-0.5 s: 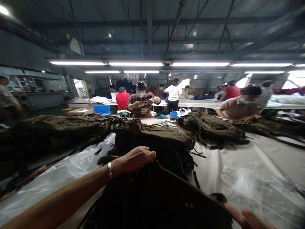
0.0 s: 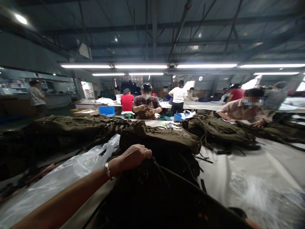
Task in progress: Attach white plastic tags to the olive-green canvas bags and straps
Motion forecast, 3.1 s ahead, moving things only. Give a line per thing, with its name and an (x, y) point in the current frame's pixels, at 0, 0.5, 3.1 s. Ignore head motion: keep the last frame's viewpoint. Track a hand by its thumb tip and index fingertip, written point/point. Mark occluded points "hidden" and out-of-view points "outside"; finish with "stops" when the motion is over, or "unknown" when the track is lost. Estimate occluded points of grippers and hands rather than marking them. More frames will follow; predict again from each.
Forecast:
olive-green canvas bag: (155, 200) (156, 207) (180, 212)
left hand: (147, 155)/(149, 160) (150, 165)/(147, 167) unknown

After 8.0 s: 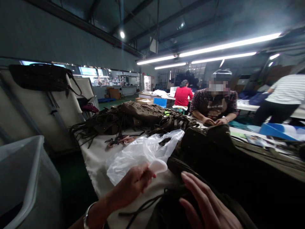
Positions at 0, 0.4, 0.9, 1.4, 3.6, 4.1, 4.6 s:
olive-green canvas bag: (179, 207) (179, 207) (179, 207) (179, 207) hidden outside hidden
white plastic tag: (158, 167) (175, 182) (179, 181) (180, 182) hidden hidden outside
left hand: (152, 170)/(151, 180) (178, 194)/(176, 193) (177, 192)/(177, 194) (179, 193)/(177, 202) outside outside unknown

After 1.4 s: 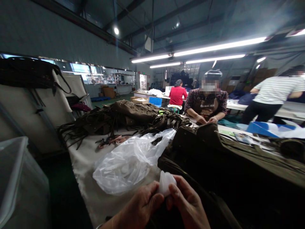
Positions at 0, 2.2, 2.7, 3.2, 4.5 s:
olive-green canvas bag: (210, 210) outside outside hidden outside
white plastic tag: (166, 183) hidden hidden outside hidden
left hand: (164, 194)/(164, 203) outside outside unknown

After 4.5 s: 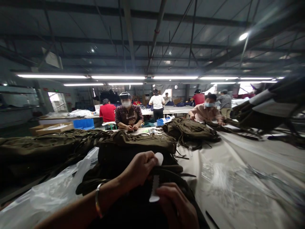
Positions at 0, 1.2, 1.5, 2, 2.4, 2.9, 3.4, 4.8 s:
olive-green canvas bag: (138, 204) (142, 188) (138, 193) (145, 193) (145, 201) (144, 194) (146, 189) (147, 187)
white plastic tag: (156, 175) (156, 122) (152, 124) (165, 127) (170, 134) (165, 124) (160, 132) (160, 145)
left hand: (159, 160)/(155, 167) (151, 123)/(152, 129) (147, 127)/(149, 130) unknown
right hand: (163, 193)/(158, 195) (158, 123)/(155, 125) (153, 123)/(150, 125) (169, 127)/(166, 127) (175, 134)/(173, 133) (170, 121)/(168, 121) (163, 129)/(165, 134) (160, 145)/(160, 140)

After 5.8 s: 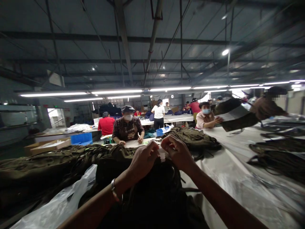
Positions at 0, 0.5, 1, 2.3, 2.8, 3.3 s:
olive-green canvas bag: (150, 211) (150, 214) (149, 213) outside (137, 226) outside
white plastic tag: (162, 153) (160, 146) (160, 147) (146, 131) (149, 138) hidden
left hand: (158, 152)/(159, 152) (158, 144)/(162, 147) (156, 147)/(154, 154) (153, 141)/(158, 146) (155, 148)/(154, 158) unknown
right hand: (163, 145)/(163, 148) (163, 138)/(162, 140) (164, 140)/(163, 143) (161, 128)/(159, 130) (151, 144)/(152, 139) (154, 174)/(151, 155)

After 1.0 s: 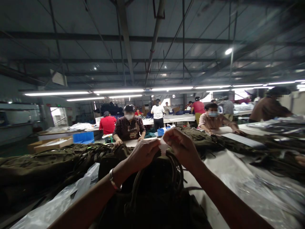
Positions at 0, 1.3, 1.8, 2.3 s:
olive-green canvas bag: (152, 211) outside (140, 224) outside
white plastic tag: (163, 146) (149, 130) (152, 137) hidden
left hand: (158, 147)/(157, 153) (156, 140)/(161, 146) (158, 147)/(157, 157) unknown
right hand: (167, 140)/(166, 142) (164, 128)/(162, 129) (154, 143)/(155, 138) (157, 173)/(154, 155)

